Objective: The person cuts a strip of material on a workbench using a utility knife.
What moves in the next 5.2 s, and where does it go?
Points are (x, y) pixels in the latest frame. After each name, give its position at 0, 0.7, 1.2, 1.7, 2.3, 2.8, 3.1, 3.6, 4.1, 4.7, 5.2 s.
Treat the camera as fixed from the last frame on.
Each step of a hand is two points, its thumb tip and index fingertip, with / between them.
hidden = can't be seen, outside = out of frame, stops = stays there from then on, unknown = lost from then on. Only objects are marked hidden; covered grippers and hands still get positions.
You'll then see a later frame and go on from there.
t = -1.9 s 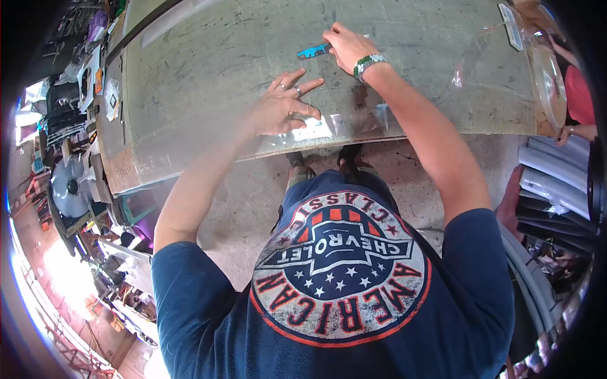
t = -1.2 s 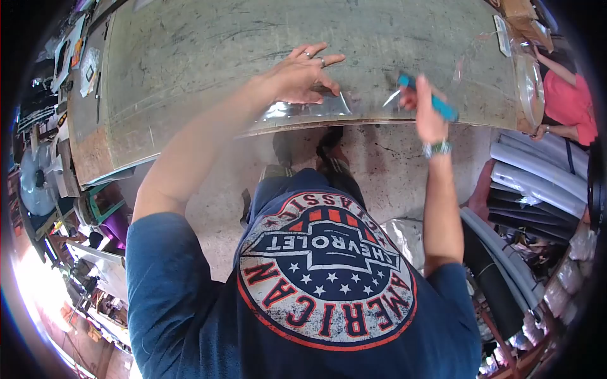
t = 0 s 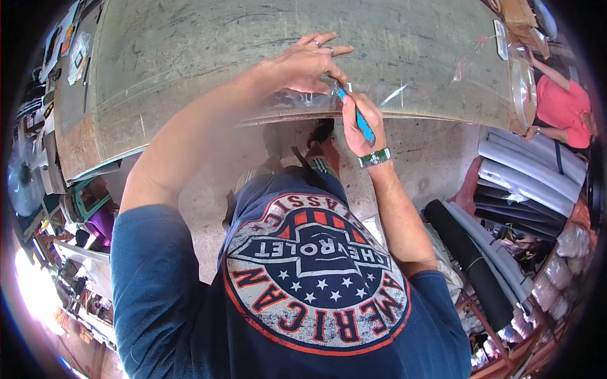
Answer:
blue utility knife: (356, 114) (376, 90) (400, 64) (428, 89) (358, 118) (361, 117) (362, 118) (363, 117) (363, 118) (416, 91) (389, 69)
clear plastic strip: (223, 106) (223, 106) (223, 106) (223, 106) (223, 106) (223, 106) (223, 106) (223, 106) (223, 106) (223, 106) (188, 95)
left hand: (321, 88)/(343, 82) (317, 88)/(342, 85) (319, 91)/(343, 83) (319, 93)/(343, 84) (319, 93)/(344, 84) (318, 93)/(343, 84) (318, 93)/(343, 84) (318, 94)/(344, 84) (317, 94)/(344, 84) (316, 89)/(343, 80) (298, 72)/(288, 65)
right hand: (347, 100)/(346, 96) (368, 108)/(380, 75) (386, 64)/(398, 54) (431, 79)/(417, 90) (358, 115)/(355, 109) (358, 113)/(356, 108) (358, 112)/(356, 107) (359, 112)/(356, 106) (360, 114)/(358, 109) (408, 93)/(416, 69) (399, 73)/(400, 48)

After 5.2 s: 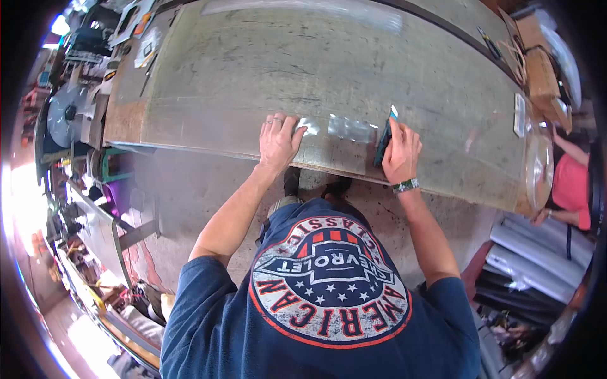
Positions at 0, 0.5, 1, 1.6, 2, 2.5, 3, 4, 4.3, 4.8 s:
blue utility knife: (385, 138) (386, 133) (386, 133) (386, 133) (386, 133) (386, 133) (388, 129) (392, 90) stops
clear plastic strip: (223, 120) (213, 109) (241, 97) (291, 15) (302, 14) (306, 2) stops
clear plastic strip: (365, 133) (365, 133) (365, 133) (365, 133) (365, 133) (365, 133) (400, 141) (241, 139) (203, 132) (170, 131)
left hand: (303, 128)/(297, 120) (286, 101)/(284, 93) (204, 79)/(204, 79) (211, 5)/(205, 5) outside/(198, 0) (329, 119)/(332, 101) (350, 127)/(351, 121) (207, 134)/(193, 119) (165, 131)/(169, 119) (146, 127)/(133, 123)
right hand: (391, 142)/(393, 119) (295, 109)/(293, 107) (363, 18)/(364, 20) (405, 25)/(407, 28) (413, 22)/(422, 29) (374, 144)/(388, 149) (381, 148)/(391, 149) (262, 140)/(268, 134) (240, 139)/(243, 139) (222, 134)/(227, 134)

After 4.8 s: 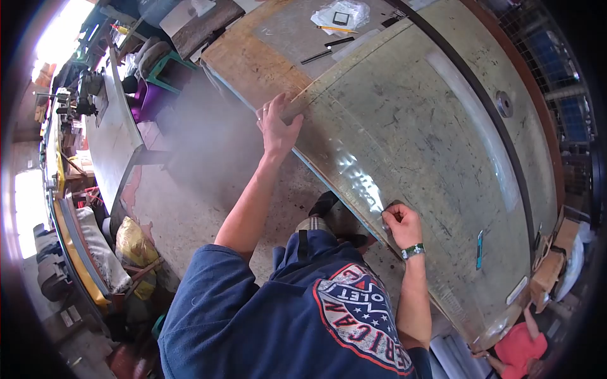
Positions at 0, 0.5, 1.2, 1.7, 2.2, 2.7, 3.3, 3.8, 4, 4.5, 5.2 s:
blue utility knife: (479, 250) (479, 250) (479, 250) (479, 250) (479, 250) (479, 250) (479, 250) (479, 250) (476, 253) (475, 291) (429, 315)
clear plastic strip: (346, 171) (345, 167) (371, 211) (374, 207) (375, 204) (398, 225) (390, 220) stops
left hand: (298, 117)/(284, 94) (293, 113)/(288, 102) (284, 105)/(280, 96) (282, 102)/(279, 93) (283, 102)/(279, 93) (349, 118)/(338, 95) (429, 272)/(436, 279) (430, 271)/(439, 276) unknown
right hand: (385, 213)/(387, 216) (386, 212)/(387, 215) (426, 271)/(428, 269) (439, 276)/(440, 278) (440, 276)/(444, 280) (440, 276)/(448, 278) (440, 277)/(449, 273) (479, 263)/(485, 262) (474, 264)/(479, 263) (479, 293)/(481, 292) (436, 308)/(432, 301)

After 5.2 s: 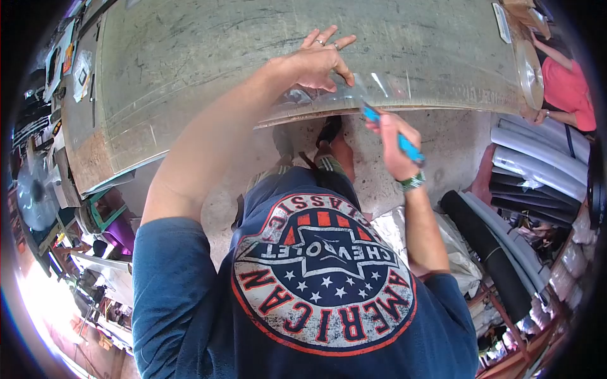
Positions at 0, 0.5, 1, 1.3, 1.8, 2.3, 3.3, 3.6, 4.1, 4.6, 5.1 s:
blue utility knife: (393, 134) (364, 110) (361, 103) (377, 145) (381, 75) (376, 64) stops
clear plastic strip: (228, 112) (228, 112) (228, 112) (228, 112) (228, 112) (205, 106) (189, 25) outside outside outside outside
left hand: (329, 88)/(350, 81) (328, 88)/(351, 80) (329, 87)/(351, 78) (324, 87)/(350, 80) (319, 81)/(318, 57) (307, 75)/(302, 68) (172, 3)/(182, 9) (129, 10)/(130, 11) outside/(133, 0) outside/(125, 2) (189, 45)/(185, 52)
right hand: (386, 117)/(375, 114) (357, 93)/(353, 87) (350, 87)/(351, 87) (365, 134)/(362, 128) (390, 73)/(374, 53) (333, 70)/(333, 41) outside outside outside outside (414, 27)/(420, 35)

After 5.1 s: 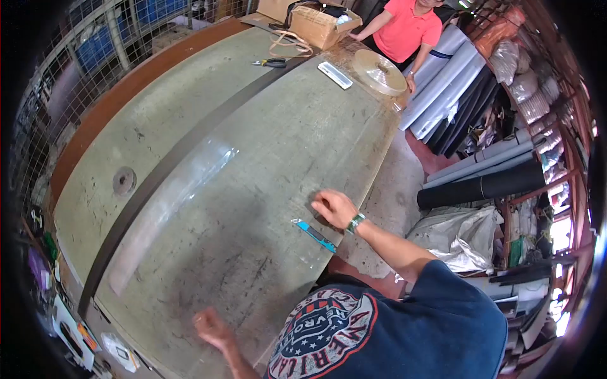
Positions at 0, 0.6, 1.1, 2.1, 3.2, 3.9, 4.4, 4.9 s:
blue utility knife: (315, 235) (310, 232) (305, 234) (283, 210) stops
clear plastic strip from roll: (327, 204) (316, 241) (342, 211) (309, 269) (317, 271) (248, 362) (242, 356) (240, 358)
left hand: (210, 312)/(211, 316) (310, 253)/(299, 247) (308, 253)/(306, 253) (266, 327)/(265, 332) (319, 307)/(311, 304) outside outside outside
right hand: (313, 204)/(319, 201) (315, 239)/(319, 229) (313, 236)/(309, 228) (315, 290)/(291, 270) (327, 281)/(326, 281) (278, 306)/(279, 305) (289, 285)/(289, 285) (297, 277)/(298, 276)

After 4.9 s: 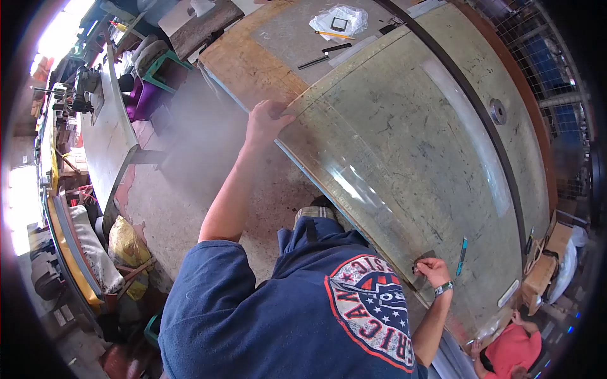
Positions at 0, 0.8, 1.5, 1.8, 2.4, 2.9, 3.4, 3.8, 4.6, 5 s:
blue utility knife: (462, 257) (462, 257) (462, 257) (462, 257) (462, 257) (462, 257) (462, 257) (462, 257) (462, 257) (460, 283)
clear plastic strip from roll: (351, 187) (349, 196) (355, 214) (356, 211) (360, 210) (364, 208) (381, 224) stops
left hand: (291, 117)/(282, 106) (275, 109)/(272, 103) (280, 108)/(274, 101) (280, 107)/(273, 100) (282, 107)/(275, 100) (282, 107)/(275, 100) (292, 99)/(281, 85) (424, 278)/(434, 283) (422, 275)/(430, 281) (421, 274)/(430, 280)
right hand: (418, 264)/(416, 264) (419, 269)/(419, 271) (426, 284)/(425, 290) (426, 285)/(426, 293) (425, 283)/(428, 293) (424, 283)/(428, 292) (425, 287)/(435, 286) (426, 287)/(436, 284) (457, 272)/(464, 272) (459, 295)/(458, 292)

